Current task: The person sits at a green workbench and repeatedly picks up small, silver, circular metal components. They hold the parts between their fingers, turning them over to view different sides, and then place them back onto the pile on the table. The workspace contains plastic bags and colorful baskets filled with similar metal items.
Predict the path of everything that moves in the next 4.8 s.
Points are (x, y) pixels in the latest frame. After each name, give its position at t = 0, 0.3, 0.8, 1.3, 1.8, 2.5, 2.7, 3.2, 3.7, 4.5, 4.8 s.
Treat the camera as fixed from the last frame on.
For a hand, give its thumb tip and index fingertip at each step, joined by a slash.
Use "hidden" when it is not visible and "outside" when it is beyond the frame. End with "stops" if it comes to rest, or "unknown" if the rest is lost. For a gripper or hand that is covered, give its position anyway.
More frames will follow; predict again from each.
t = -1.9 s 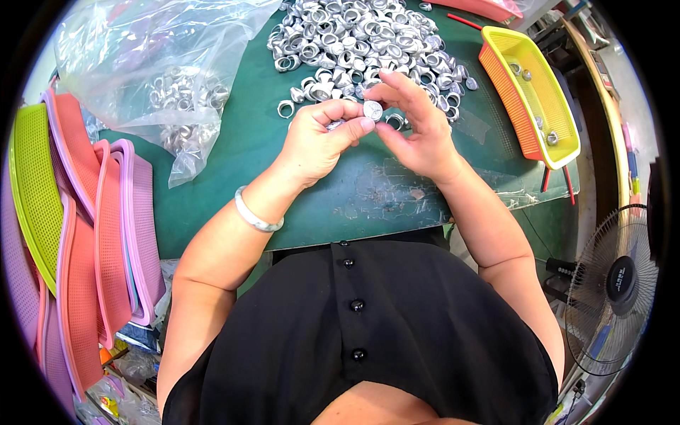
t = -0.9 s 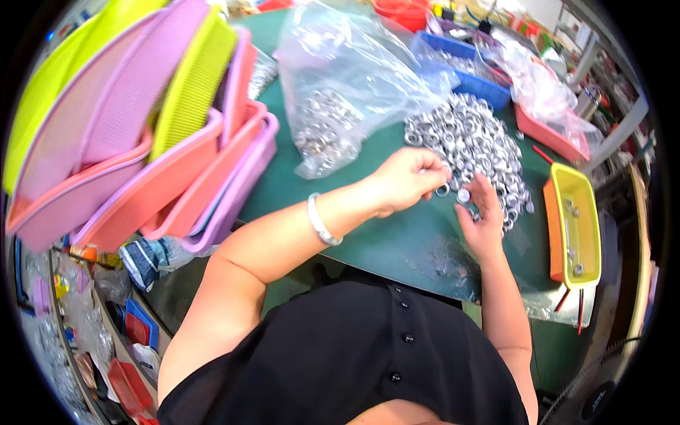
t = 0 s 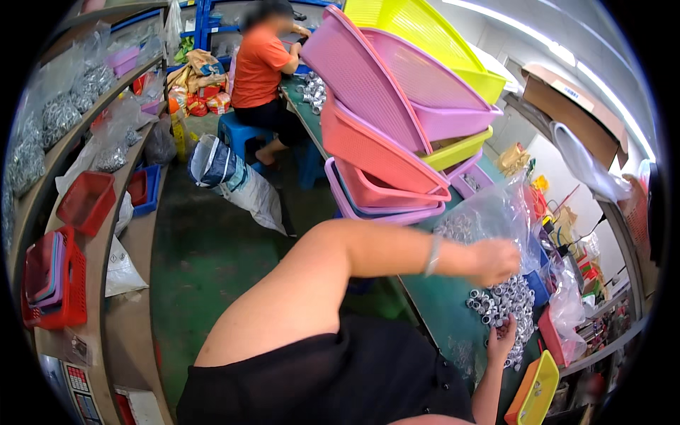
left hand: (504, 280)/(509, 273) (435, 307)/(449, 291) (439, 308)/(449, 289) (437, 308)/(445, 289) (429, 307)/(441, 289) (476, 349)/(483, 345) (468, 349)/(473, 347) (499, 320)/(499, 321) stops

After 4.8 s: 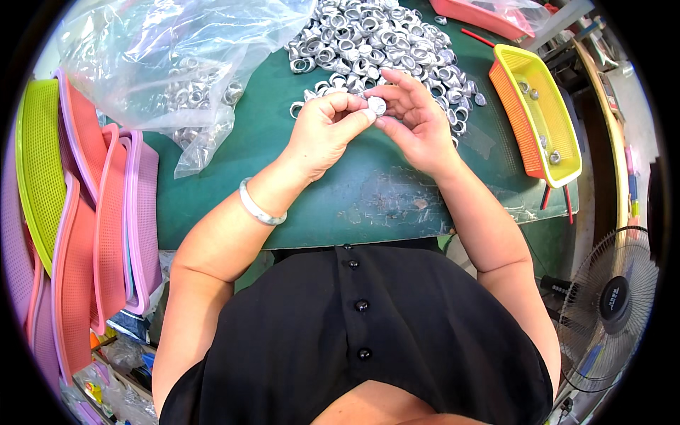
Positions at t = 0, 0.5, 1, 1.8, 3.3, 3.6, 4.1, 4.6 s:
silver signet ring: (376, 106) (376, 107) (376, 108) (374, 111) (368, 114) (369, 113) (371, 113) (440, 70)
left hand: (371, 114)/(375, 109) (370, 110)/(375, 114) (366, 108)/(370, 117) (362, 105)/(367, 122) unknown
right hand: (379, 122)/(385, 72) (381, 120)/(381, 74) (383, 120)/(379, 75) (383, 123)/(375, 74) (373, 133)/(381, 75) (373, 132)/(381, 75) (374, 129)/(380, 73) (437, 83)/(449, 44)

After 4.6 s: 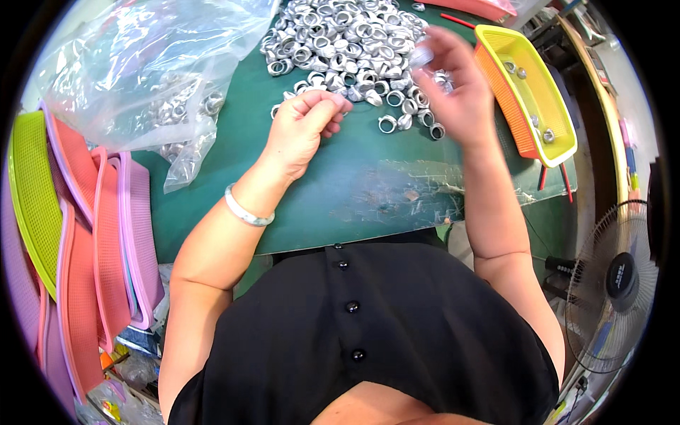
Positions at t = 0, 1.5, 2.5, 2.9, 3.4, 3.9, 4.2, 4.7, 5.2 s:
left hand: (338, 99)/(350, 107) (359, 121)/(363, 93) (361, 125)/(361, 95) (362, 125)/(361, 94) (357, 116)/(364, 108) (353, 111)/(365, 115) (344, 106)/(361, 114) (351, 111)/(366, 102) (340, 112)/(363, 103)
right hand: (418, 71)/(427, 30) (370, 120)/(370, 61) (369, 124)/(372, 66) stops

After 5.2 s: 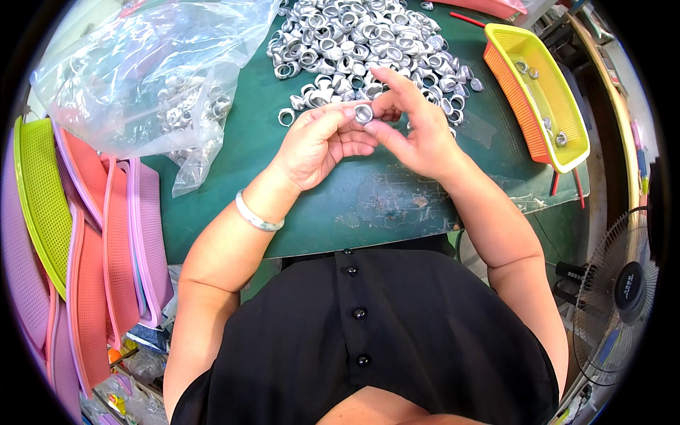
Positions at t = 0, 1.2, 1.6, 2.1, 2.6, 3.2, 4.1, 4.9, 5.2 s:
silver signet ring: (363, 114) (335, 128) (336, 131) (336, 130) (335, 127) (335, 124) (335, 119) (348, 119) (356, 117)
silver signet ring: hidden (365, 114) (370, 116) (370, 116) (365, 113) (368, 111) (368, 113) (382, 104) (385, 100)
left hand: (346, 116)/(369, 106) (367, 131)/(368, 102) (366, 134)/(372, 100) (369, 135)/(374, 100) (364, 128)/(369, 100) (358, 116)/(366, 100) (362, 122)/(364, 96) (341, 106)/(363, 89) (339, 107)/(364, 89)
right hand: (375, 124)/(377, 70) (375, 128)/(373, 71) (376, 130)/(374, 71) (376, 131)/(375, 68) (375, 129)/(378, 68) (377, 124)/(380, 67) (375, 126)/(379, 68) (382, 118)/(384, 64) (385, 112)/(391, 59)

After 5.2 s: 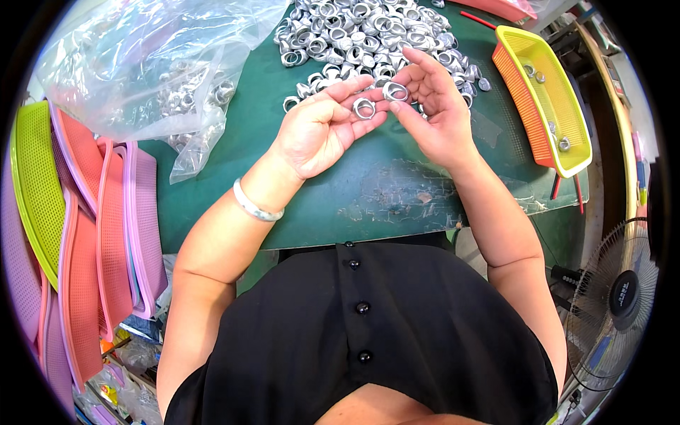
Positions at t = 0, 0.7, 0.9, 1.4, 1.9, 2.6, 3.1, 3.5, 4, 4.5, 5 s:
silver signet ring: (364, 108) (335, 129) (340, 129) hidden hidden hidden (341, 134) hidden hidden hidden hidden
silver signet ring: (395, 92) (352, 124) (348, 122) (344, 118) (340, 114) hidden hidden (340, 110) (342, 113) stops
silver signet ring: hidden hidden hidden (380, 93) (373, 102) (376, 100) (373, 99) (367, 101) (372, 107) stops
left hand: (348, 98)/(374, 81) (347, 92)/(359, 106) (351, 96)/(359, 106) (371, 105)/(375, 102) (373, 110)/(374, 98) (371, 110)/(372, 85) (364, 106)/(372, 90) (372, 117)/(371, 88) (374, 123)/(365, 76) (378, 126)/(369, 78) (381, 126)/(369, 77)
right hand: (394, 105)/(404, 53) (405, 89)/(405, 49) (396, 94)/(384, 56) (393, 96)/(396, 56) (388, 107)/(384, 68) (386, 117)/(389, 63) (388, 117)/(389, 64) (384, 123)/(383, 64) stops

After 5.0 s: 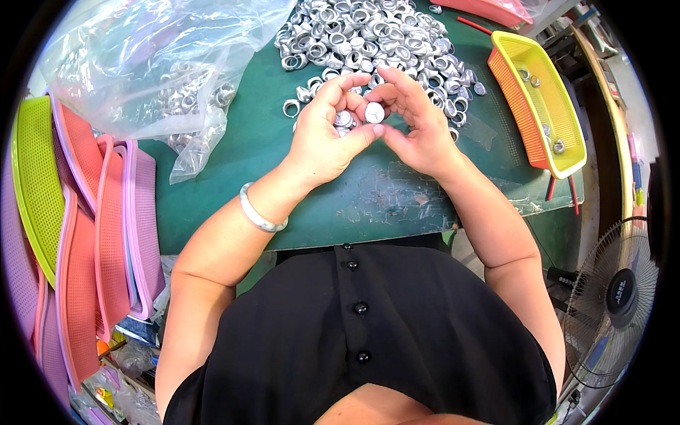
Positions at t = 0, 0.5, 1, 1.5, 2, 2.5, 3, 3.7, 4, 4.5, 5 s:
silver signet ring: (374, 113) (373, 112) (374, 113) (374, 109) (375, 102) (368, 101) (343, 106) (339, 126) hidden hidden hidden
left hand: (379, 129)/(368, 82) (378, 128)/(368, 80) (379, 128)/(368, 81) (376, 123)/(370, 92) (366, 109)/(372, 93) (361, 114)/(371, 88) (337, 90)/(356, 90) (352, 104)/(361, 98) (362, 111)/(363, 97) (368, 114)/(367, 105) (368, 116)/(371, 107)
right hand: (378, 127)/(380, 69) (376, 128)/(378, 71) (377, 127)/(380, 71) (380, 124)/(383, 68) (382, 117)/(393, 63) (385, 122)/(407, 57) (404, 97)/(402, 55) (393, 98)/(376, 66) (384, 106)/(384, 64) (379, 117)/(381, 67) (378, 119)/(380, 65)

